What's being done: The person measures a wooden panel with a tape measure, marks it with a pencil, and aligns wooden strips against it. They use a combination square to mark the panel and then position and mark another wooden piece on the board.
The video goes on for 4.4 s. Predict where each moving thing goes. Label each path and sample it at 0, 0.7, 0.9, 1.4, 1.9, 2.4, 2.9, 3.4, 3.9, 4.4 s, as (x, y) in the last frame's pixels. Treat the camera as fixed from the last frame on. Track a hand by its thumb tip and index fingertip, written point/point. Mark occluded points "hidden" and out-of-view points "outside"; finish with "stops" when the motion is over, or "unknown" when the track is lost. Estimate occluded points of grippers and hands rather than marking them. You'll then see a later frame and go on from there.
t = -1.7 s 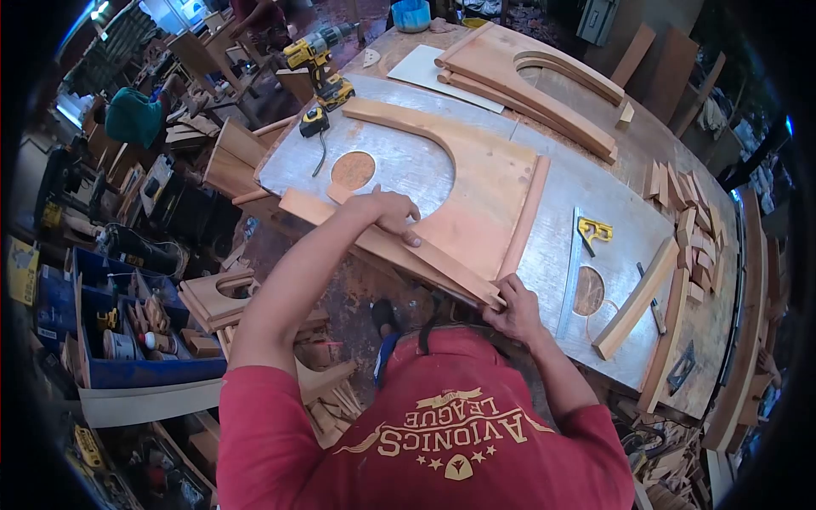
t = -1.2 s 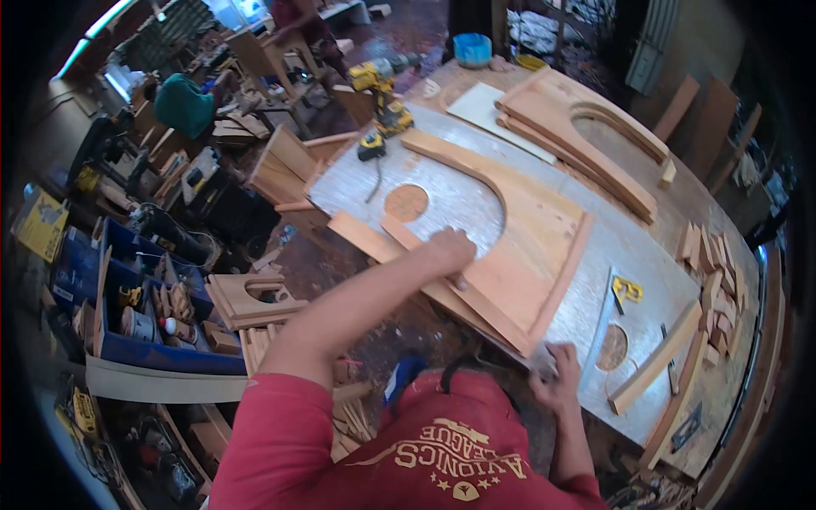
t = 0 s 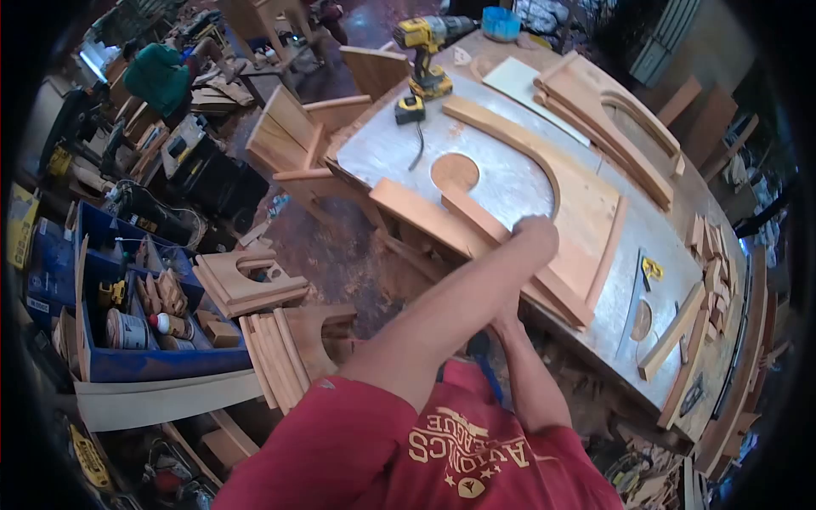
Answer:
flat reddish wooden strip: (523, 256) (522, 257) (524, 257) (519, 249) (543, 267) (545, 265) (558, 258) (562, 258) (558, 261) (551, 261)
pencil: hidden hidden hidden hidden (599, 365) (627, 310) (560, 251) (590, 273) (617, 286) (586, 328)
left hand: (534, 262)/(535, 248) (529, 265)/(536, 248) (526, 263)/(534, 246) (534, 237)/(530, 238) (534, 265)/(526, 241) (535, 267)/(525, 242) (536, 263)/(524, 249) (535, 263)/(525, 247) (533, 263)/(522, 249) (532, 265)/(519, 240)
right hand: (469, 288)/(483, 264) (472, 269)/(484, 248) (469, 264)/(483, 243) (475, 240)/(489, 225) (596, 351)/(595, 348) (624, 307)/(617, 304) (556, 251)/(547, 244) (591, 276)/(581, 274) (618, 291)/(612, 290) (588, 340)/(584, 323)

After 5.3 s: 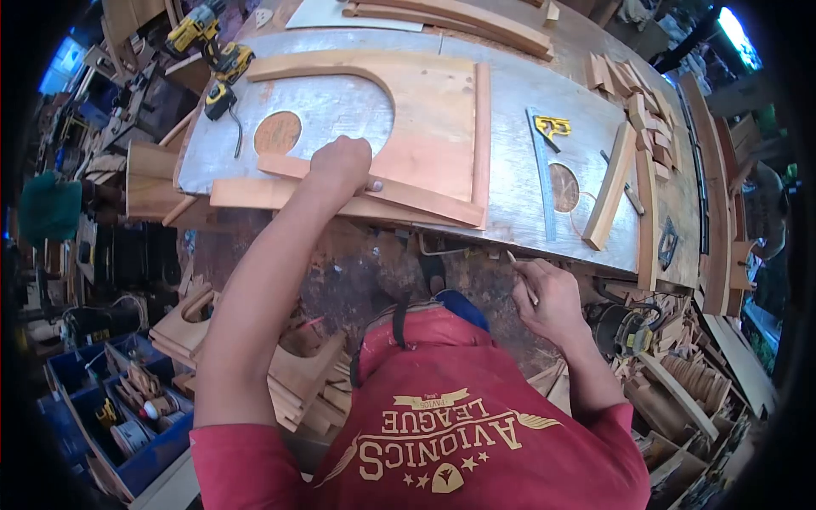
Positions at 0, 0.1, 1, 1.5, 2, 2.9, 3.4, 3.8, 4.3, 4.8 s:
arched wooden panel with rounded top rail: (416, 130) (416, 130) (416, 130) (416, 130) (411, 143) (420, 157) (442, 181) (403, 170) (323, 241) (249, 288)
flat reddish wooden strip: (374, 187) (372, 187) (465, 119) (602, 122) (577, 139) stops
pencil: (523, 278) (530, 292) hidden hidden hidden (521, 178) hidden hidden hidden hidden
left hand: (376, 188)/(350, 164) (376, 188)/(351, 166) (461, 122)/(467, 107) (504, 141)/(451, 100) (454, 136)/(387, 115) (440, 149)/(402, 143) (451, 165)/(408, 162) (432, 190)/(389, 178) (349, 263)/(330, 246) (237, 321)/(250, 294)
right hand: (518, 283)/(516, 270) (523, 289)/(524, 281) (594, 189)/(603, 164) (635, 185)/(645, 166) (588, 213)/(582, 188) (502, 185)/(499, 174) (519, 194)/(507, 179) (514, 210)/(493, 187) (456, 264)/(442, 241) (345, 339)/(335, 319)

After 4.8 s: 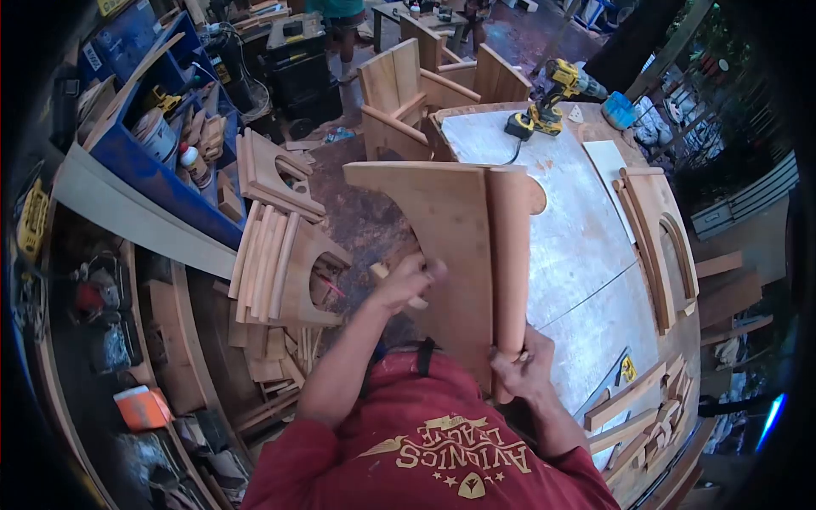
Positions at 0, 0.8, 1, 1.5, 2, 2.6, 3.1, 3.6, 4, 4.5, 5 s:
arched wooden panel with rounded top rail: (456, 249) (356, 263) (357, 263) (352, 281) (352, 314) (343, 271) (316, 273) (306, 266) (310, 275) stops
pencil: hidden (378, 329) (376, 329) (375, 326) (376, 312) (396, 275) (442, 333) (441, 321) (453, 345) (489, 397) (601, 468)
left hand: (441, 254)/(452, 253) (360, 239)/(378, 240) (356, 243)/(377, 243) (340, 264)/(362, 257) (338, 314)/(332, 290) (328, 283)/(318, 282) (301, 278)/(291, 279) (288, 269)/(279, 260) (319, 277)/(313, 262) (526, 486)/(559, 453) (605, 453)/(622, 445)
right hand: (494, 352)/(499, 336) (360, 332)/(375, 289) (361, 329)/(374, 291) (365, 325)/(369, 297) (376, 323)/(376, 315) (394, 282)/(394, 264) (438, 340)/(442, 335) (435, 327)/(440, 324) (445, 345)/(449, 344) (485, 398)/(489, 385) (601, 459)/(607, 455)

